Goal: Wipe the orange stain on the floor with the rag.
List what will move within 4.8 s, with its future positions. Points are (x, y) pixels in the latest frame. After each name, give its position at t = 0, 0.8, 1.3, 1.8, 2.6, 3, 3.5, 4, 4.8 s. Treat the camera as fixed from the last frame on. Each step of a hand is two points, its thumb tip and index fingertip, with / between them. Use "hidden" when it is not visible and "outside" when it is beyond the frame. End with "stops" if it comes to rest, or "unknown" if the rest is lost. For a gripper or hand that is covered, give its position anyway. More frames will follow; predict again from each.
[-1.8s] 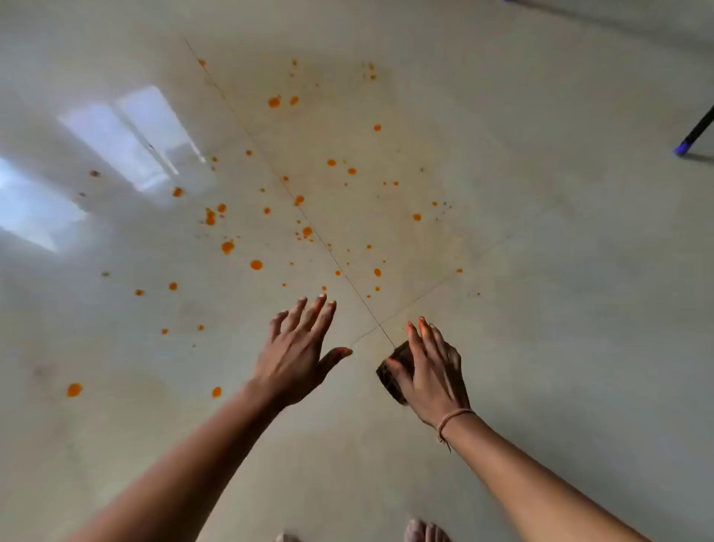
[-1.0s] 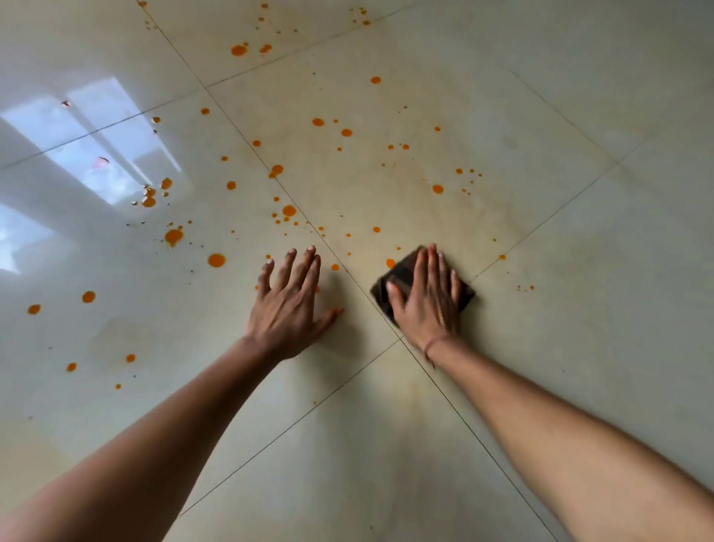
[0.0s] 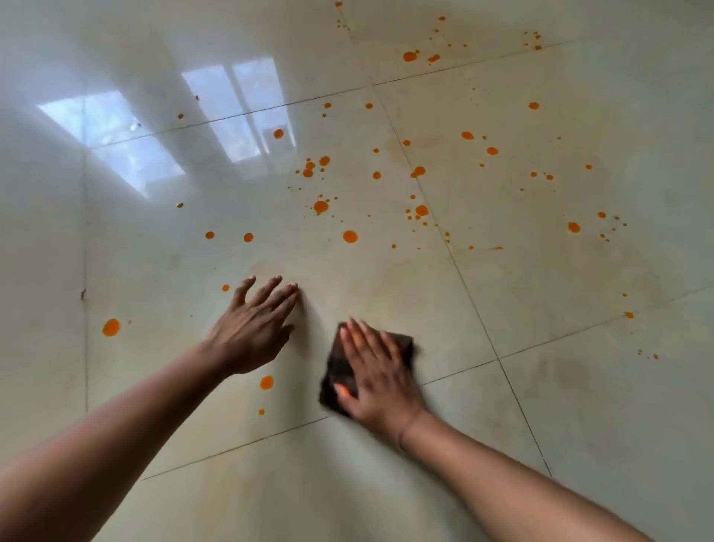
dark brown folded rag: (366, 370) (303, 422) (258, 360) (238, 415) (189, 348) (170, 341) (115, 328) (142, 384) (166, 381)
left hand: (290, 327)/(287, 297) (207, 391)/(197, 347) (186, 393)/(178, 351) (120, 407)/(105, 372) (103, 393)/(76, 370) (102, 392)/(74, 367) (81, 400)/(73, 367) (75, 404)/(67, 371) (72, 402)/(66, 371)
right hand: (339, 388)/(349, 332) (284, 451)/(275, 388) (230, 381)/(244, 327) (221, 449)/(205, 389) (173, 375)/(164, 324) (160, 365)/(140, 326) (95, 355)/(91, 309) (126, 416)/(110, 372) (156, 415)/(133, 373)

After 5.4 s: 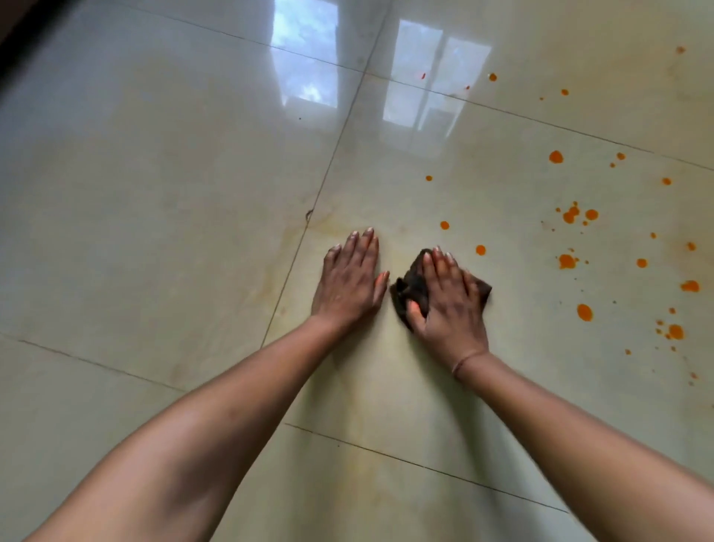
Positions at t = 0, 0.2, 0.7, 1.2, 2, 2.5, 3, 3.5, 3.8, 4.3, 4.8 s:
dark brown folded rag: (441, 292) (458, 332) (473, 288) (489, 318) (461, 240) (453, 181) (463, 279) (443, 174) (476, 230) (543, 275) (577, 317)
left hand: (384, 274)/(370, 243) (384, 276)/(371, 243) (398, 281)/(370, 240) (409, 310)/(376, 231) (419, 275)/(379, 193) (421, 276)/(380, 192) (421, 277)/(382, 191) (411, 288)/(377, 194) (411, 287)/(379, 192) (491, 321)/(484, 224) (490, 321)/(504, 229)
right hand: (413, 302)/(431, 260) (429, 343)/(442, 294) (448, 300)/(459, 254) (466, 336)/(463, 284) (438, 257)/(443, 215) (430, 185)/(441, 153) (448, 305)/(437, 256) (416, 182)/(427, 149) (452, 242)/(463, 202) (517, 284)/(530, 241) (544, 324)/(565, 282)

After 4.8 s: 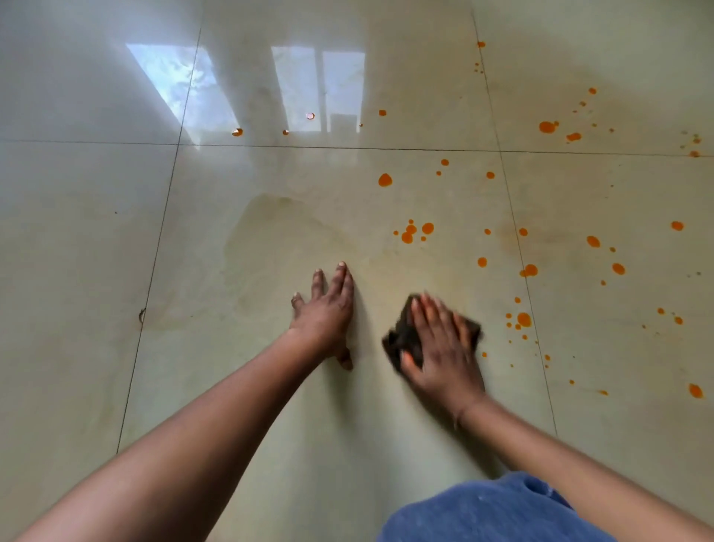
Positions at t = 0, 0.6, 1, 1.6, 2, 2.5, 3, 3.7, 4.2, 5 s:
dark brown folded rag: (431, 336) (442, 297) (480, 372) (517, 362) (573, 423) (535, 344) (456, 337) (390, 270) (391, 181) (352, 205)
left hand: (347, 369)/(344, 270) (348, 370)/(344, 270) (417, 390)/(413, 289) (428, 396)/(466, 313) (500, 431)/(524, 330) (439, 381)/(460, 287) (364, 306)/(401, 226) (326, 245)/(353, 166) (319, 222)/(338, 144) (321, 218)/(312, 140)
right hand: (402, 353)/(415, 303) (415, 302)/(440, 264) (451, 384)/(465, 334) (486, 373)/(506, 329) (541, 424)/(563, 380) (502, 346)/(531, 311) (427, 349)/(440, 298) (364, 284)/(377, 237) (365, 185)/(394, 160) (326, 221)/(336, 181)

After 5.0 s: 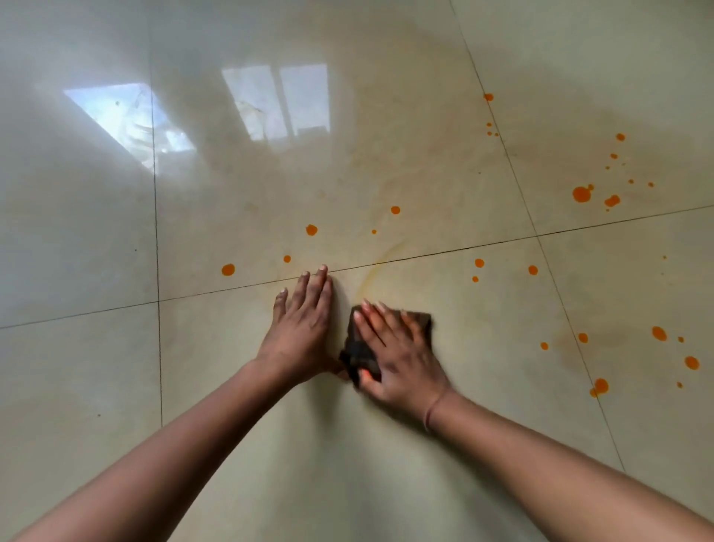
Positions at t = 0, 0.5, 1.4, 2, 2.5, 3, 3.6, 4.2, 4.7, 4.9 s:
dark brown folded rag: (386, 344) (337, 305) (262, 238) (269, 231) (262, 290) (291, 249) (352, 279) (403, 210) (373, 288) (447, 238)
left hand: (353, 372)/(323, 271) (280, 375)/(215, 282) (250, 344)/(186, 261) (249, 343)/(183, 261) (252, 343)/(187, 260) (252, 343)/(184, 260) (258, 339)/(214, 245) (339, 303)/(305, 211) stops
right hand: (360, 372)/(359, 313) (313, 333)/(312, 277) (234, 260)/(240, 211) (242, 249)/(240, 204) (243, 323)/(231, 276) (272, 274)/(262, 229) (325, 306)/(329, 256) (370, 213)/(392, 178) (344, 312)/(347, 262) (414, 245)/(432, 208)

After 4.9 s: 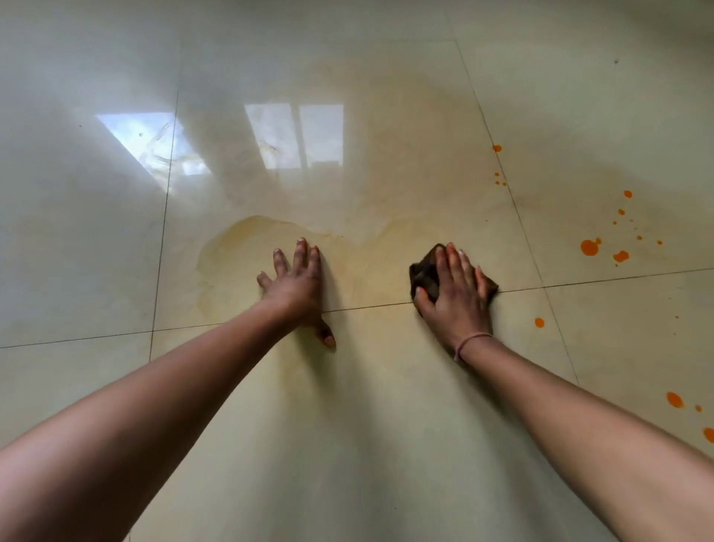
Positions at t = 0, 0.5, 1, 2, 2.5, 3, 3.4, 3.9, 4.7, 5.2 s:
dark brown folded rag: (452, 284) (485, 364) (554, 325) (621, 437) (624, 505) (698, 421) (693, 422) (699, 407) outside outside
left hand: (334, 345)/(312, 245) (418, 373)/(435, 276) (465, 393)/(480, 294) (518, 429)/(544, 327) (543, 453)/(578, 354) (574, 444)/(617, 351) (573, 443)/(616, 349) (577, 440)/(623, 351) (613, 420)/(653, 332) (680, 482)/outside
right hand: (417, 290)/(437, 252) (445, 370)/(469, 325) (521, 311)/(555, 290) (582, 422)/(625, 399) (580, 491)/(623, 457) (661, 402)/(697, 384) (651, 413)/(681, 380) (661, 400)/(693, 370) (705, 433)/outside outside

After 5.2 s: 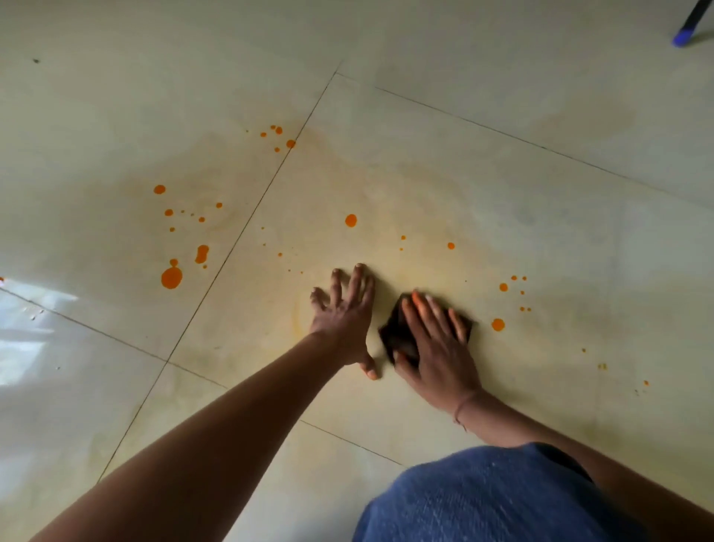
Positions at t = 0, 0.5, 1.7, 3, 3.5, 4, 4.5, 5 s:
dark brown folded rag: (424, 332) (459, 264) (518, 303) (651, 384) (490, 359) (387, 329) (307, 284) (287, 294)
left hand: (374, 378)/(367, 275) (376, 376)/(365, 276) (432, 379)/(445, 279) (525, 420)/(528, 319) (437, 382)/(431, 280) (302, 397)/(267, 298) (250, 415)/(201, 322) (232, 386)/(211, 293)
right hand: (395, 352)/(407, 302) (425, 272)/(447, 241) (487, 305)/(515, 273) (620, 376)/(653, 353) (463, 380)/(477, 328) (365, 354)/(362, 302) (277, 309)/(288, 259) (268, 325)/(262, 273)

